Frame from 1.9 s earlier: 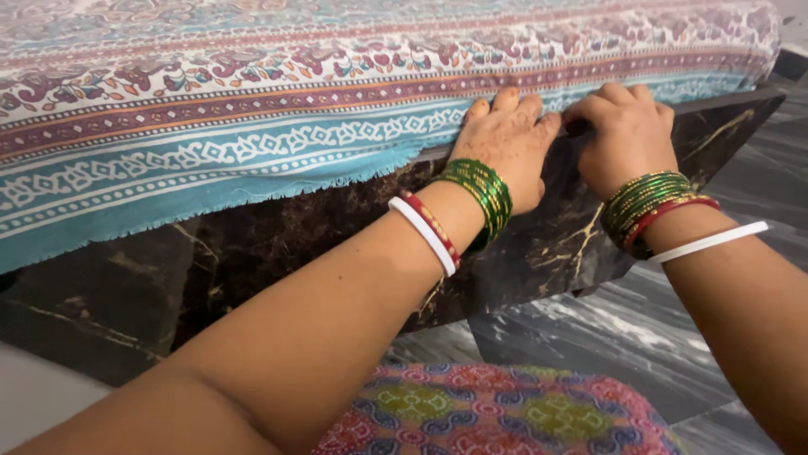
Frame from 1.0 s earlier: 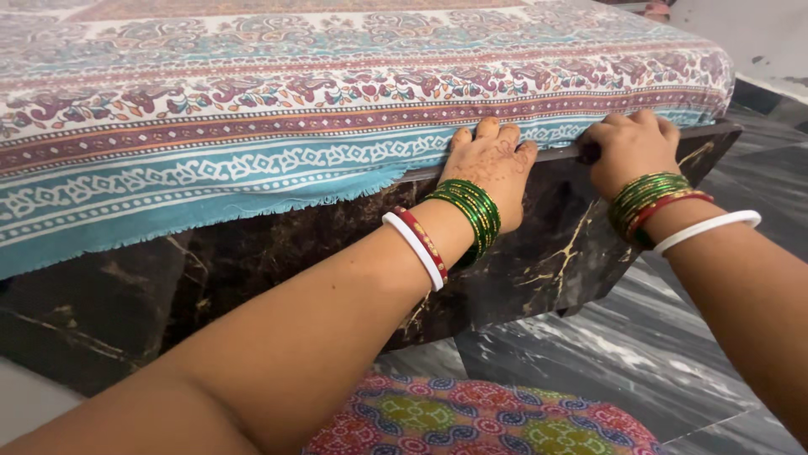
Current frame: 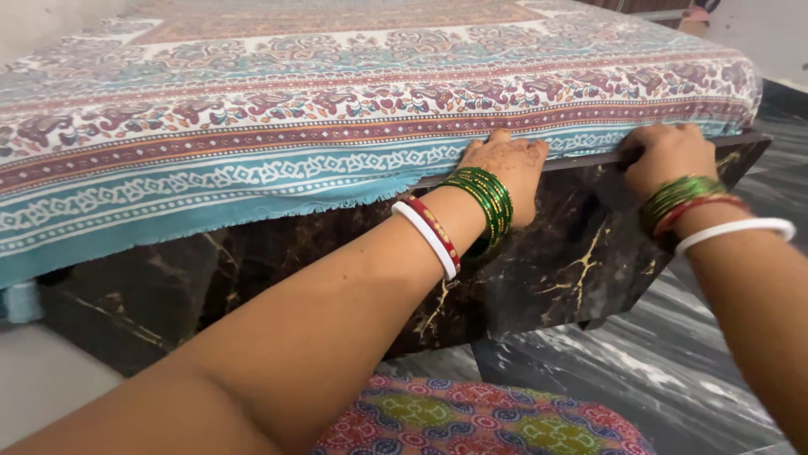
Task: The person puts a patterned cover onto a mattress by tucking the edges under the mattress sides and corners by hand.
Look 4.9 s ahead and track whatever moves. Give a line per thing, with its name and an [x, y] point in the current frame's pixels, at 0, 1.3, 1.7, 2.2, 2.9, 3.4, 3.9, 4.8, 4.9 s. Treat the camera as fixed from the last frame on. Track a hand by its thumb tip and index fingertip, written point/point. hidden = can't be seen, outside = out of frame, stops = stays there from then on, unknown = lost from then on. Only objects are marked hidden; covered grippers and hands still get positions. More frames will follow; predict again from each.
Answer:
patterned paisley bed cover with teal border: [366, 86] [367, 90] [377, 84] [379, 96] [345, 112] [348, 116] [340, 123] [317, 131] [321, 132]
left hand: [523, 201]/[535, 155] [522, 206]/[534, 148] [518, 198]/[527, 143] [399, 219]/[408, 175] [376, 219]/[368, 187] [373, 238]/[361, 178] [349, 233]/[338, 182] [252, 224]/[242, 198] [250, 216]/[243, 205]
right hand: [636, 160]/[626, 149] [640, 163]/[682, 134] [533, 194]/[551, 155] [541, 191]/[543, 158] [412, 206]/[419, 188] [386, 221]/[417, 200] [357, 241]/[347, 211] [356, 223]/[356, 200] [351, 222]/[356, 199]

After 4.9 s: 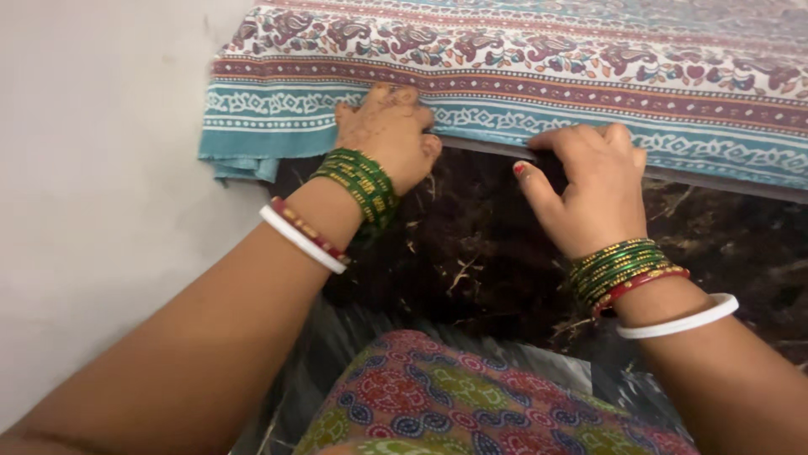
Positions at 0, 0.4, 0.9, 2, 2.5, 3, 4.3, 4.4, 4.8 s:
patterned paisley bed cover with teal border: [524, 70] [520, 68] [532, 71] [538, 50] [538, 69] [532, 62] [506, 60] [505, 58] [515, 62]
left hand: [427, 142]/[423, 132] [439, 134]/[432, 128] [438, 150]/[441, 144] [301, 151]/[295, 152] [388, 127]/[356, 125] [429, 204]/[419, 209] [393, 146]/[374, 133] [439, 162]/[421, 151] [489, 148]/[469, 153]
right hand: [523, 172]/[536, 149] [473, 171]/[496, 137] [465, 188]/[493, 148] [475, 192]/[477, 136] [471, 183]/[471, 135] [479, 186]/[472, 136] [485, 146]/[468, 109] [485, 147]/[467, 109] [485, 156]/[473, 109]

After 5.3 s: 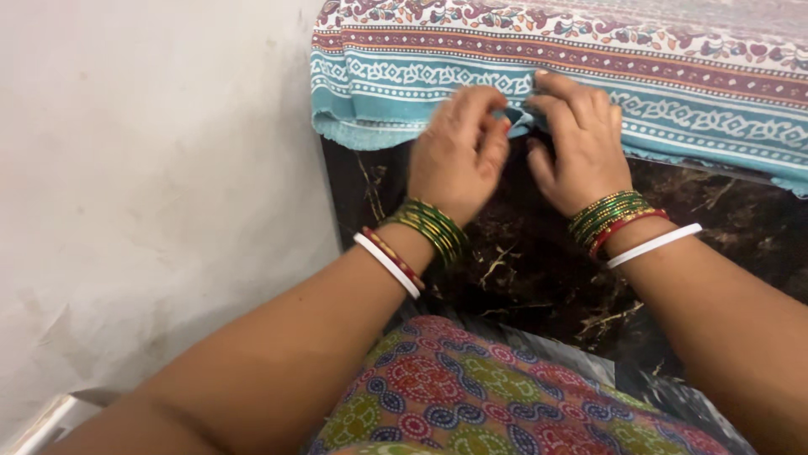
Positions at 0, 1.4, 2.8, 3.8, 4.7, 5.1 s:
patterned paisley bed cover with teal border: [568, 53] [583, 43] [589, 50] [577, 58] [578, 60] [570, 55]
left hand: [504, 124]/[498, 106] [479, 63]/[485, 59] [483, 96]/[487, 66] [465, 123]/[478, 117] [467, 146]/[476, 107] [374, 111]/[376, 92]
right hand: [536, 149]/[536, 103] [487, 193]/[516, 168] [604, 115]/[606, 126] [526, 184]/[558, 146] [488, 165]/[506, 124] [494, 161]/[501, 119]

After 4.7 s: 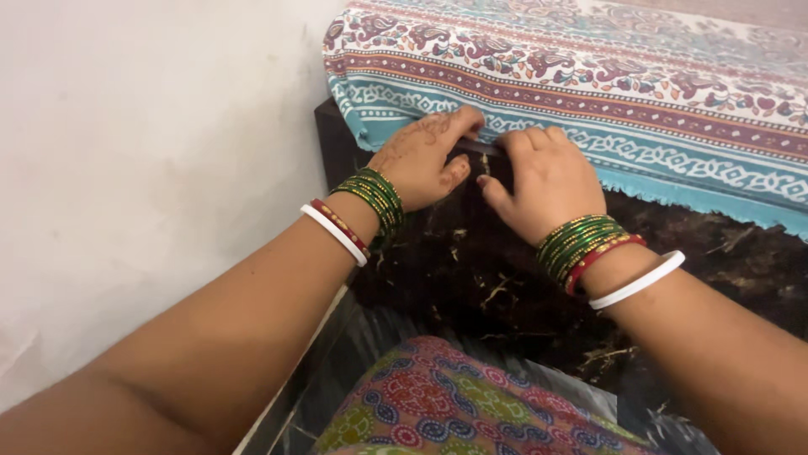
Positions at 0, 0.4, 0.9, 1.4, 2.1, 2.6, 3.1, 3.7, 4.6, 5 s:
patterned paisley bed cover with teal border: [574, 82] [566, 77] [567, 73] [577, 69] [585, 52] [617, 55] [626, 65] [634, 53] [542, 54] [561, 51]
left hand: [465, 164]/[475, 125] [374, 127]/[376, 109] [364, 114]/[362, 120] [346, 100]/[331, 90] [359, 114]/[343, 118] outside/[294, 11] [297, 42]/[307, 38] [309, 26]/[288, 38] [565, 158]/[545, 140] [565, 161]/[541, 127]
right hand: [485, 183]/[504, 143] [491, 179]/[498, 138] [490, 180]/[500, 146] [488, 185]/[496, 147] [477, 194]/[485, 143] [477, 184]/[479, 131] [500, 173]/[493, 122] [542, 162]/[543, 144] [569, 174]/[592, 147] [612, 160]/[618, 130]

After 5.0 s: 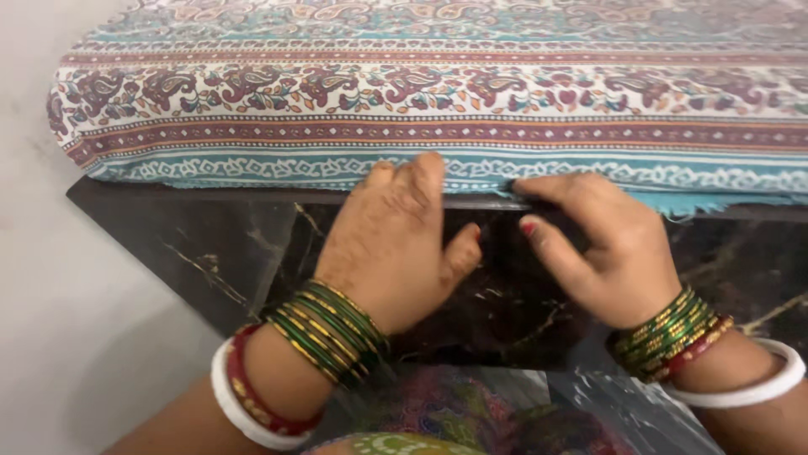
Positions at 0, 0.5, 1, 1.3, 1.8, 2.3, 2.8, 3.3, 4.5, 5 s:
patterned paisley bed cover with teal border: [436, 88] [459, 92] [468, 108] [476, 98] [488, 104] [494, 104] [503, 83] [549, 96] [491, 58] [453, 35]
left hand: [474, 236]/[434, 188] [561, 271]/[544, 204] [604, 276]/[562, 217] [611, 271]/[560, 204] [678, 278]/[652, 210] [675, 295]/[696, 194] [699, 259]/[688, 199] [802, 297]/outside [131, 58]/[63, 66] [94, 76]/[122, 96]
right hand: [529, 224]/[528, 183] [616, 210]/[630, 204] [604, 216]/[611, 205] [675, 211]/[677, 203] [688, 208]/[705, 218] [696, 203]/[710, 217] [807, 203]/outside outside [428, 191]/[420, 124] [284, 207]/[209, 102]

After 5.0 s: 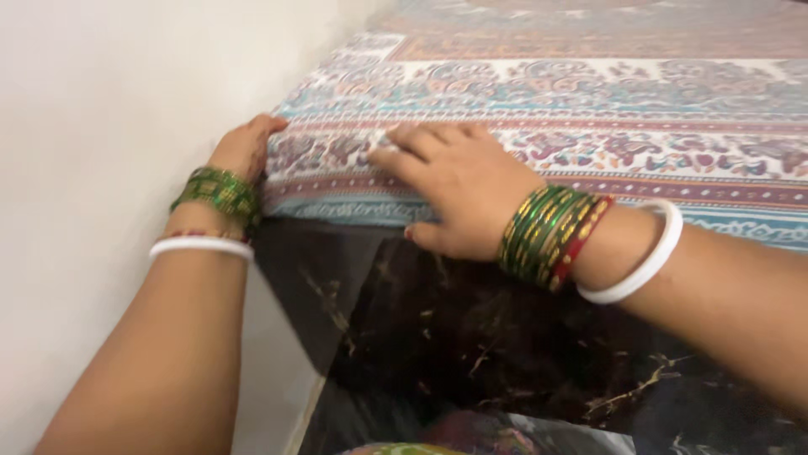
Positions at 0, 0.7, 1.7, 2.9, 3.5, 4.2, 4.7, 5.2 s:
patterned paisley bed cover with teal border: [568, 101] [486, 163] [477, 162] [473, 112] [524, 132] [518, 118] [464, 157] [450, 160]
left hand: [279, 119]/[289, 134] [332, 87]/[286, 95] [353, 130]/[327, 134] [378, 109]/[374, 123] [374, 77]/[345, 96] [377, 114]/[352, 134] [378, 146]/[352, 171] [376, 147]/[365, 168]
right hand: [416, 228]/[379, 145] [441, 158]/[398, 112] [346, 98]/[350, 94] [384, 106]/[386, 105] [412, 115]/[407, 121] [415, 144]/[402, 125] [354, 131]/[358, 143] [349, 153]/[357, 159]

